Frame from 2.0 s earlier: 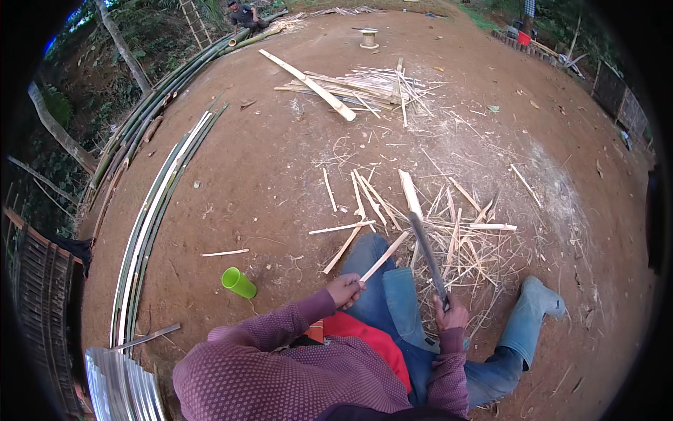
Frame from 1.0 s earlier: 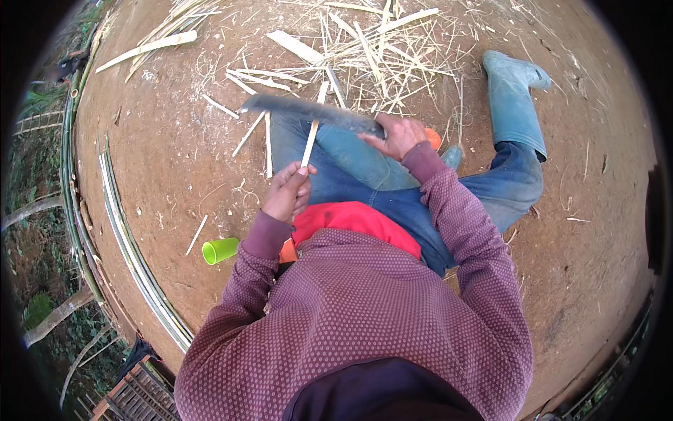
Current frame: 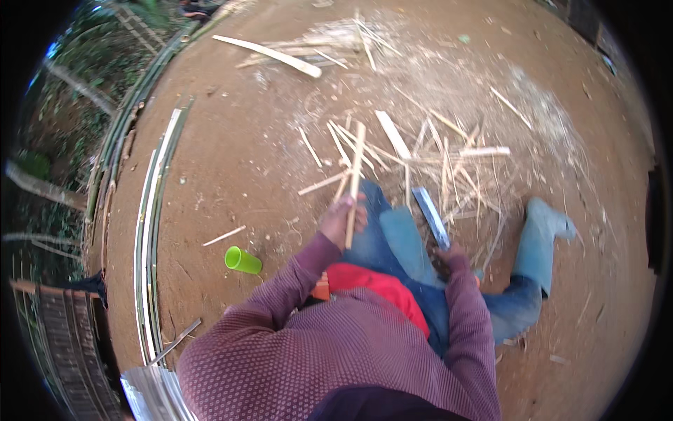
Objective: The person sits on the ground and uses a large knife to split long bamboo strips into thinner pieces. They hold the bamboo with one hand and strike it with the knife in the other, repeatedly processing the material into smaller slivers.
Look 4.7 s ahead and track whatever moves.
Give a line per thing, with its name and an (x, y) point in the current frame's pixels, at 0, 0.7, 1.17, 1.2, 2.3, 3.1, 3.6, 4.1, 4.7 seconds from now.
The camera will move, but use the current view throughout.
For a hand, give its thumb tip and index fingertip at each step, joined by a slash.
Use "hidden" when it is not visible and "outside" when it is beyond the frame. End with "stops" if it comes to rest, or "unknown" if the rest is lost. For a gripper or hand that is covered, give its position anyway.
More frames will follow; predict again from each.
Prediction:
large machete knife: (432, 221) (458, 229) (449, 223) (448, 222) (450, 222) (451, 223) (450, 222) (442, 226) (443, 226)
thin pale bamboo strip: (355, 184) (353, 173) (350, 181) (346, 184) (328, 200) (317, 209) (334, 211) (345, 210) (348, 210)
left hand: (348, 197)/(361, 197) (353, 178)/(360, 179) (350, 177)/(352, 178) (349, 179)/(350, 181) (326, 220)/(332, 222) (329, 218)/(329, 218) (346, 224)/(345, 224) (358, 224)/(354, 226) (360, 226)/(356, 227)
right hand: (432, 251)/(447, 248) (453, 243)/(453, 248) (454, 252)/(463, 250) (454, 253)/(464, 250) (455, 251)/(464, 250) (456, 252)/(463, 253) (458, 254)/(465, 252) stops

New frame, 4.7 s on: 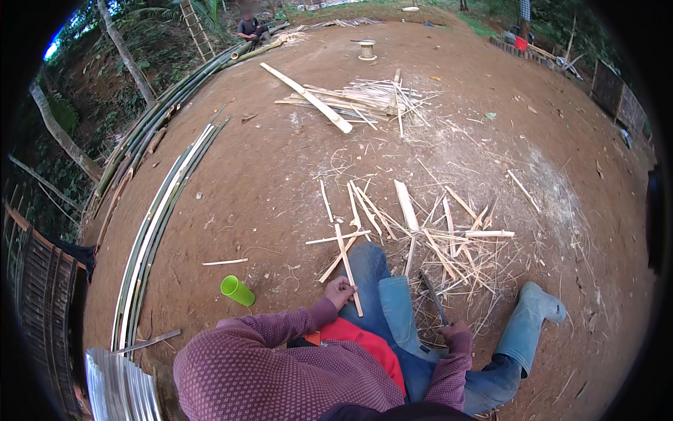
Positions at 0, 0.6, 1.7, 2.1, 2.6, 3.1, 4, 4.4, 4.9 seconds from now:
large machete knife: (435, 300) (434, 299) (435, 297) (434, 296) (434, 297) (437, 308) (459, 285) (388, 264) (372, 268)
thin pale bamboo strip: (348, 269) (349, 269) (340, 238) (294, 128) (365, 245) (366, 242) (361, 244) (360, 253) (385, 256)
left hand: (356, 287)/(352, 287) (355, 286)/(352, 287) (347, 261)/(345, 251) (312, 175)/(315, 174) (356, 271)/(357, 274) (358, 269)/(361, 271) (351, 268)/(356, 273) (352, 271)/(356, 275) (365, 279)/(362, 280)
right hand: (441, 331)/(450, 331) (442, 330)/(449, 333) (443, 327)/(448, 329) (441, 328)/(447, 328) (442, 328)/(447, 331) (446, 334)/(456, 338) (446, 332)/(460, 323) (400, 306)/(413, 307) (386, 298)/(401, 293)

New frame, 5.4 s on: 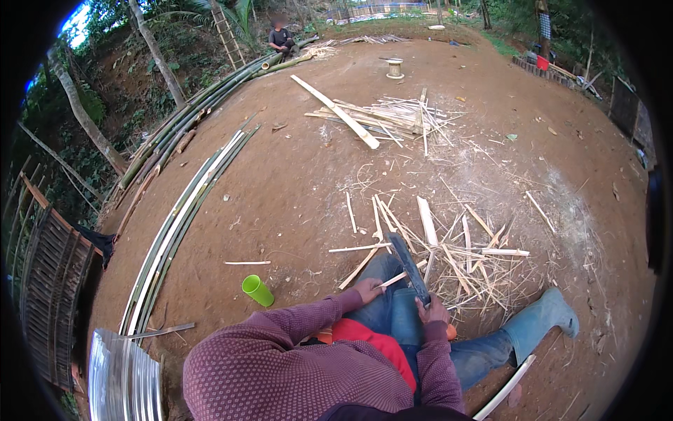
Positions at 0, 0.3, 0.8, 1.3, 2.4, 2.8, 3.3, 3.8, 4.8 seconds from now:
large machete knife: (409, 268) (409, 273) (460, 279) (455, 280) (447, 280) (451, 271) (446, 274) (448, 279) (445, 273)
thin pale bamboo strip: (401, 276) (403, 274) (399, 273) (383, 265) (372, 270) (341, 275) (330, 239) stops
left hand: (384, 290)/(382, 293) (386, 289)/(382, 293) (377, 295)/(374, 300) (368, 288)/(372, 295) (359, 291)/(362, 301) (343, 284)/(348, 284) (319, 201)/(313, 192) unknown
right hand: (417, 300)/(431, 299) (418, 301)/(431, 303) (453, 298)/(451, 308) (449, 296)/(444, 309) (443, 297)/(444, 306) (446, 297)/(439, 312) stops

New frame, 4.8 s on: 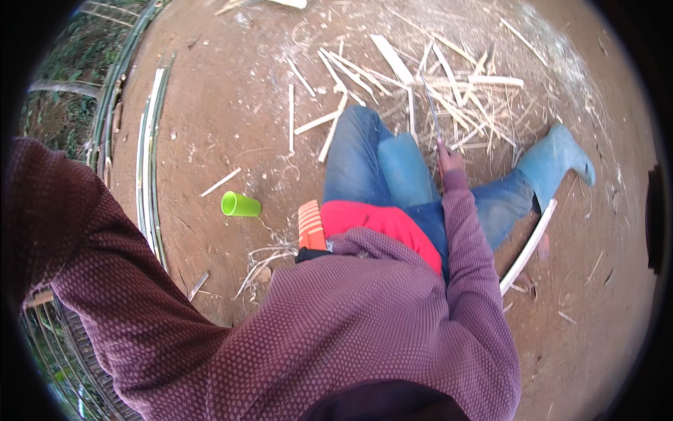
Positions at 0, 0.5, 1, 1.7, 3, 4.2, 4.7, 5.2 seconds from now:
large machete knife: (432, 111) (430, 114) (430, 120) (430, 125) (461, 105) (444, 86) (439, 85) (438, 102)
notched bamboo strip: (332, 72) (332, 72) (331, 72) (326, 70) (430, 106) stops
right hand: (438, 139)/(436, 153) (438, 144)/(436, 162) (439, 150)/(435, 168) (429, 155)/(438, 165) (453, 158)/(455, 149) (444, 130)/(446, 140) (443, 129)/(445, 135) (441, 144)/(443, 152)

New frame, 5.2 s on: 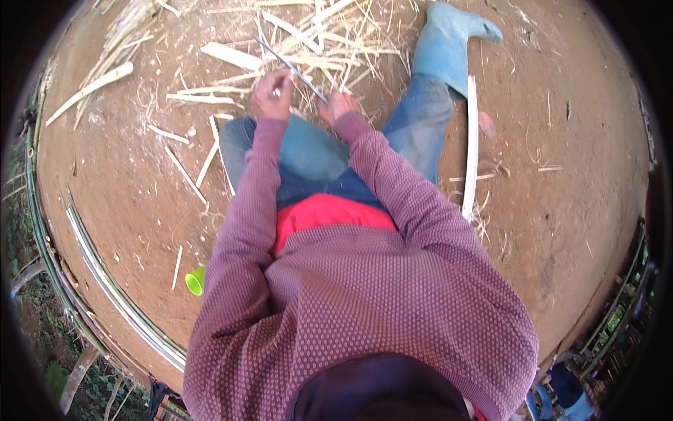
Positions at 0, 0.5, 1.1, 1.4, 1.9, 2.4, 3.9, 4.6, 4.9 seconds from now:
large machete knife: (291, 69) (293, 75) (305, 80) (306, 83) (274, 100) (259, 109) (248, 106) (265, 106) (279, 104)
notched bamboo strip: (279, 89) (272, 85) (281, 81) (276, 82) (255, 124) (240, 126) (209, 133) (220, 139) (223, 130)
left hand: (288, 80)/(287, 74) (279, 84)/(274, 78) (287, 78)/(282, 76) (283, 82)/(277, 77) (262, 124)/(250, 117) (245, 121)/(237, 117) (215, 126)/(215, 126) (224, 131)/(214, 132) (226, 124)/(221, 128)
right hand: (320, 106)/(328, 109) (317, 107)/(328, 113) (334, 104)/(342, 102) (328, 103)/(340, 103) (309, 116)/(314, 106) (290, 114)/(296, 107) (295, 113)/(292, 102) (316, 116)/(317, 108) (327, 115)/(326, 105)

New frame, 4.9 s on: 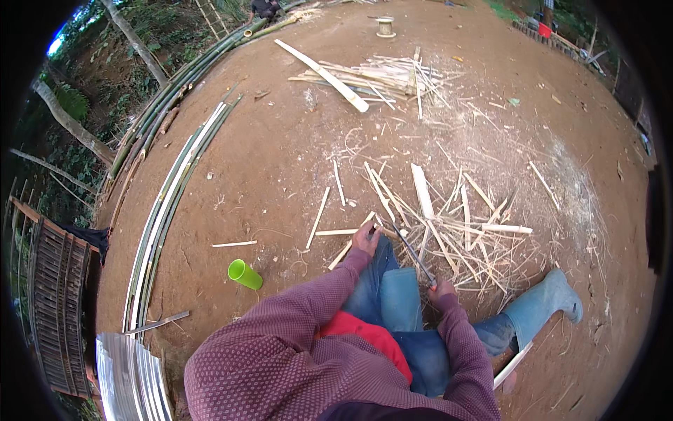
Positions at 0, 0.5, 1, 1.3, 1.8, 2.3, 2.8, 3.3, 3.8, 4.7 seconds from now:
large machete knife: (413, 254) (417, 233) (413, 253) (417, 259) (417, 256) (416, 255) (451, 252) (445, 233) (440, 250) (443, 264)
notched bamboo strip: (373, 230) (374, 226) (366, 228) (366, 232) (371, 230) (378, 233) (360, 212) (370, 221) (379, 229) (365, 260)
left hand: (379, 230)/(374, 227) (382, 229)/(375, 222) (374, 228)/(370, 227) (373, 232)/(366, 225) (378, 229)/(372, 228) (385, 232)/(383, 225) (366, 214)/(367, 205) (376, 225)/(373, 221) (387, 229)/(384, 224) (359, 226)/(370, 229)
right hand: (430, 291)/(436, 284) (428, 279)/(437, 267) (427, 292)/(432, 285) (434, 289)/(439, 290) (434, 288)/(438, 283) (432, 287)/(436, 286) (448, 291)/(454, 290) (435, 282)/(443, 277) (423, 297)/(425, 299) (419, 311)/(419, 313)

